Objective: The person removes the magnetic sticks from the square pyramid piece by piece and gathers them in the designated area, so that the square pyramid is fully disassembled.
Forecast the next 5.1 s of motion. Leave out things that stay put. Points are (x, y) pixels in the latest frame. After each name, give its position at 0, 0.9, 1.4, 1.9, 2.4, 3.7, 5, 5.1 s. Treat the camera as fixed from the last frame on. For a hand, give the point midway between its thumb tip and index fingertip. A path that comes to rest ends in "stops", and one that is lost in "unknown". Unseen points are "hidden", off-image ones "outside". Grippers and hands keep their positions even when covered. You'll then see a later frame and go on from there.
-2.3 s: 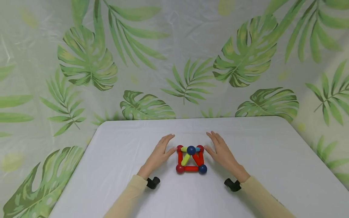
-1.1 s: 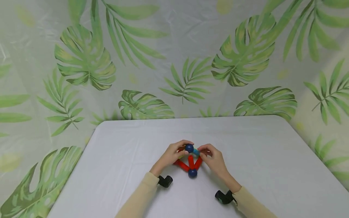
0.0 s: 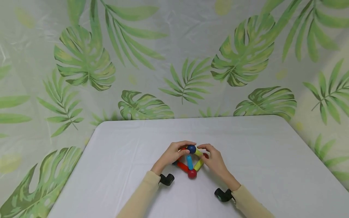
dark blue magnetic ball: (191, 149) (190, 148) (190, 151) (188, 149) (180, 136) (182, 130) stops
dark blue magnetic ball: (175, 162) hidden hidden (176, 151) stops
red magnetic ball: (192, 174) (176, 169) stops
red magnetic ball: (205, 156) (199, 171) stops
red magnetic stick: (183, 148) (183, 148) (181, 150) (181, 150) (181, 150) (181, 150) (159, 132) (159, 133)
light blue magnetic stick: (190, 162) (180, 162) stops
yellow magnetic stick: (198, 153) (194, 161) stops
red magnetic stick: (183, 167) hidden hidden hidden (176, 161) stops
yellow magnetic stick: (198, 165) (187, 169) stops
left hand: (195, 147) (195, 148) (195, 152) (193, 150) (184, 135) (180, 134) (163, 132) (163, 132)
right hand: (201, 151) (197, 158) (195, 152) (195, 151) (198, 149) stops

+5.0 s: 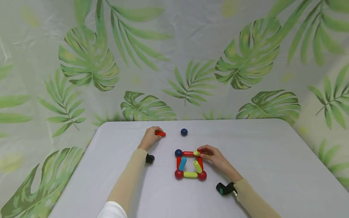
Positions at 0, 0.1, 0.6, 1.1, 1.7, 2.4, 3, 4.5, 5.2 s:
light blue magnetic stick: (183, 163) (183, 163) (183, 163) (184, 163) (165, 144) (162, 138) (162, 134) stops
yellow magnetic stick: (196, 153) (196, 153) (196, 153) (196, 153) (196, 153) (196, 153) (192, 153) (161, 137) (161, 137)
yellow magnetic stick: (197, 167) (197, 167) (197, 167) (197, 167) (197, 167) (197, 167) (197, 167) (197, 168) (163, 144)
left hand: (165, 134) (165, 133) (177, 149) (187, 164) (168, 144) (165, 135) (192, 151) (199, 166) (163, 143)

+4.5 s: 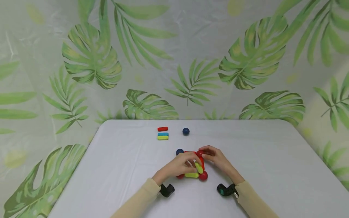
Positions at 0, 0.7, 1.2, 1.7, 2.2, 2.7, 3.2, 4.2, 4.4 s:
dark blue magnetic ball: (179, 152) (179, 152) (179, 152) (181, 152) (180, 154) (180, 134) stops
yellow magnetic stick: (199, 168) (165, 143) (163, 139) stops
red magnetic stick: (189, 152) (189, 152) (189, 152) (189, 152) (189, 152) (189, 152) (189, 152) (186, 153) (172, 146)
left hand: (200, 166) (165, 142) (162, 137) (183, 151) (186, 154) (184, 134) (184, 133) (185, 152) (173, 147)

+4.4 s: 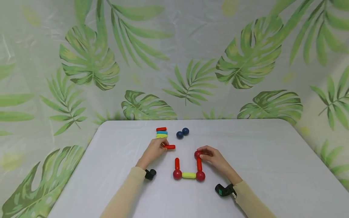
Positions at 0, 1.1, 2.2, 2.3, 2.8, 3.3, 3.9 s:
red magnetic ball: (177, 174) (177, 174) (177, 174) (177, 174) (178, 176) (182, 145) (184, 141)
red magnetic stick: (170, 147) (160, 141) stops
red magnetic stick: (177, 163) (176, 165) (161, 144) stops
left hand: (171, 147) (180, 162) (160, 141) (161, 142) (184, 177) (186, 144) (185, 139)

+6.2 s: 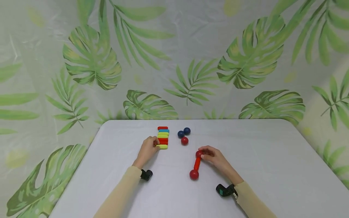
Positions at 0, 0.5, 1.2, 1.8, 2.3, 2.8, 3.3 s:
red magnetic ball: (194, 174) (183, 164) (176, 139) stops
red magnetic ball: (199, 154) (205, 161) (204, 162) (204, 161) (204, 161) (204, 160) (197, 143)
red magnetic stick: (197, 164) (194, 163) (194, 164) (194, 164) (195, 163) (176, 155) (160, 151)
left hand: (162, 145) (187, 163) (181, 139) (180, 136) (197, 163) (179, 155) (162, 149)
right hand: (202, 152) (204, 157) (205, 160) (205, 159) (205, 159) (205, 157) (199, 141)

